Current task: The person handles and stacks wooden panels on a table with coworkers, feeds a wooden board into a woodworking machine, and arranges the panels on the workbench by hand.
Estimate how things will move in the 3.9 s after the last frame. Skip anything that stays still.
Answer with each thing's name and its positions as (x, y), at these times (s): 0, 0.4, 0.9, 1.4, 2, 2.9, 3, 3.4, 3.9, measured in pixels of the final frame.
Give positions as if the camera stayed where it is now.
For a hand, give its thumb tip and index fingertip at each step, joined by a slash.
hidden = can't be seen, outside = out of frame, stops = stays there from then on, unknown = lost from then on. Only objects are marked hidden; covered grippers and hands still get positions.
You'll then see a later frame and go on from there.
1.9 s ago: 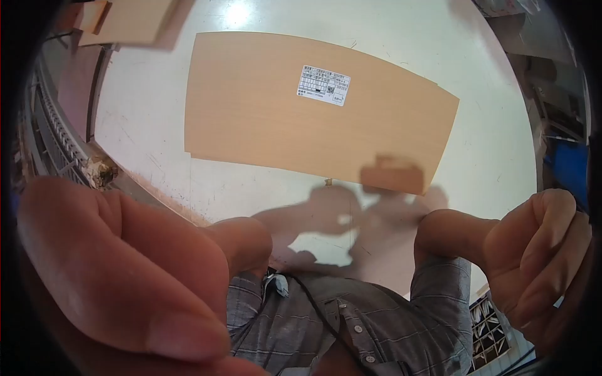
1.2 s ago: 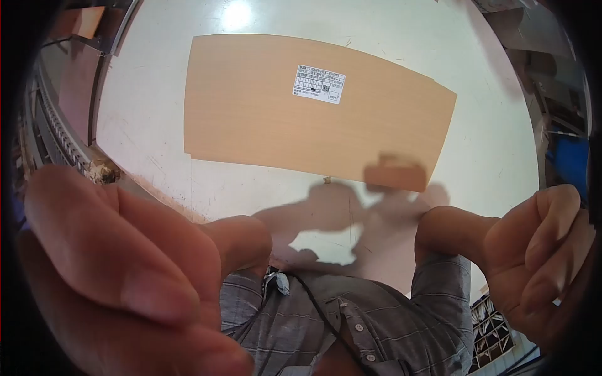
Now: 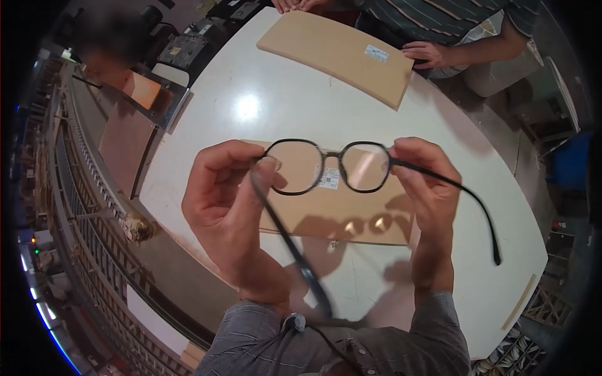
black-framed eyeglasses: (331, 164) (228, 172) (160, 205) (156, 226) (167, 222) (166, 222) (165, 222) (173, 216) (183, 219)
light wooden panel with label near one end: (337, 52) (337, 52) (337, 52) (337, 52) (337, 52) outside (294, 9) (321, 45) (354, 88)
left hand: (269, 161)/(253, 149) (171, 160)/(167, 150) (115, 200)/(115, 195) (109, 212)/(112, 199) (119, 202)/(118, 179) (122, 209)/(121, 177) (122, 208)/(121, 176) (134, 210)/(127, 168) (140, 197)/(133, 161)
right hand: (397, 166)/(399, 142) (357, 181)/(364, 146) (344, 186)/(352, 154) (366, 196)/(379, 164) (364, 25)/(355, 29) outside/(310, 2) (320, 14)/(315, 17) (356, 51)/(348, 58) (402, 102)/(387, 105)

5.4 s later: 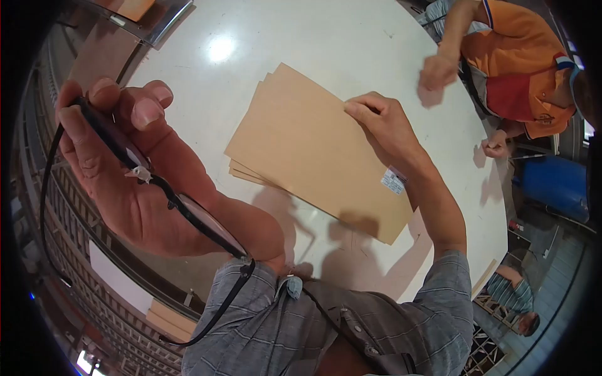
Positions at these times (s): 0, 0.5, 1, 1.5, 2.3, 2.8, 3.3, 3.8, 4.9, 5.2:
black-framed eyeglasses: (160, 186) (194, 166) (229, 157) (198, 149) (233, 115) (278, 125) (381, 213) (388, 289) (352, 300) (347, 298)
light wooden panel with label near one end: (315, 150) (333, 143) (346, 142) (337, 144) (352, 151) (354, 157) stops
left hand: (103, 151)/(84, 81) (140, 114)/(141, 43) (148, 105)/(165, 33) (135, 98)/(150, 34) (246, 57)/outside (385, 108)/(398, 51) (455, 211)/(460, 197) (401, 270)/(400, 263) (355, 283)/(354, 277) (351, 277)/(352, 271)
right hand: (355, 108)/(353, 112) (354, 89)/(354, 103) (351, 82)/(361, 101) (374, 133)/(383, 108) (403, 172)/(425, 153) (412, 197)/(437, 184) (418, 223)/(421, 215) (420, 229)/(417, 221) (417, 224)/(411, 215) (416, 221)/(411, 212)

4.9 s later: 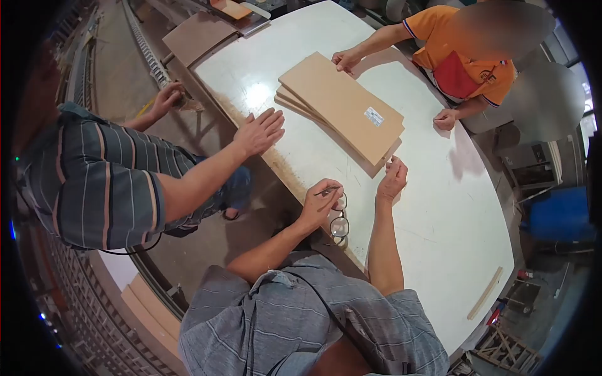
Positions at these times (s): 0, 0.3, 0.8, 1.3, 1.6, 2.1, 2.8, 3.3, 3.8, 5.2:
black-framed eyeglasses: (339, 214) (334, 212) (336, 208) (351, 213) (388, 212) (409, 181) (416, 148) (420, 137) (424, 60) hidden
left hand: (342, 190)/(342, 189) (339, 189)/(340, 187) (338, 183)/(336, 183) (344, 189)/(342, 186) (383, 190)/(381, 186) (407, 160)/(403, 161) (406, 140)/(404, 141) (412, 137)/(408, 136) (427, 159)/(426, 150) (393, 122)/(386, 102)
right hand: (397, 161)/(393, 159) (397, 161)/(393, 158) (396, 159)/(393, 154) (392, 162)/(392, 156) (404, 162)/(402, 156) (414, 156)/(411, 151) (422, 154)/(418, 151) (418, 153)/(415, 149) (422, 153)/(417, 149) (397, 110)/(396, 105)

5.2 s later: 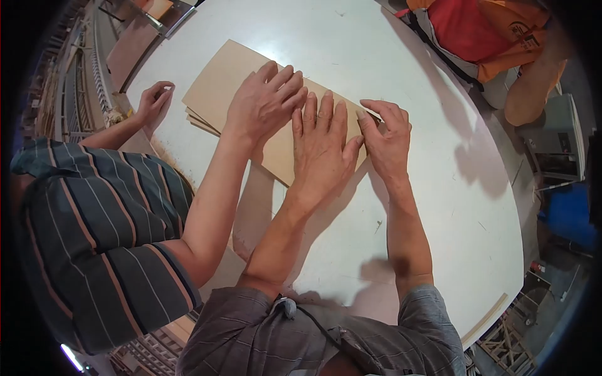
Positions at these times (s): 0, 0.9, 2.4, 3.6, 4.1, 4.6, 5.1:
left hand: (355, 139)/(340, 104) (348, 138)/(338, 105) (415, 201)/(418, 197) (384, 157)/(385, 146) (380, 155)/(379, 145) (406, 179)/(407, 173) (405, 178)/(405, 168)
right hand: (362, 116)/(363, 106) (334, 93)/(329, 93) (375, 105)/(370, 102) (311, 85)/(312, 87) (300, 76)/(312, 87) (368, 94)/(369, 88) (418, 130)/(417, 125)

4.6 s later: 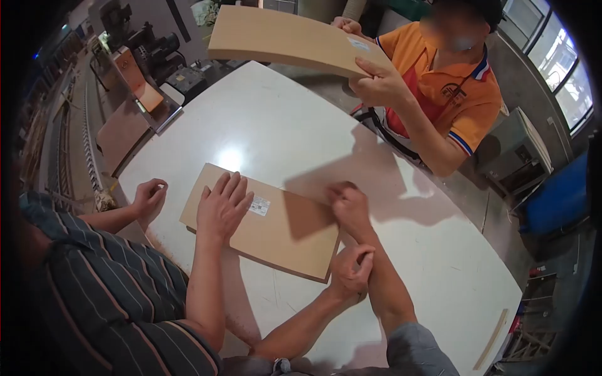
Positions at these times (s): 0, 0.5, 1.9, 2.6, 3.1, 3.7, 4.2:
right hand: (330, 193)/(330, 188) (375, 212)/(374, 208) (382, 207)/(378, 203) stops

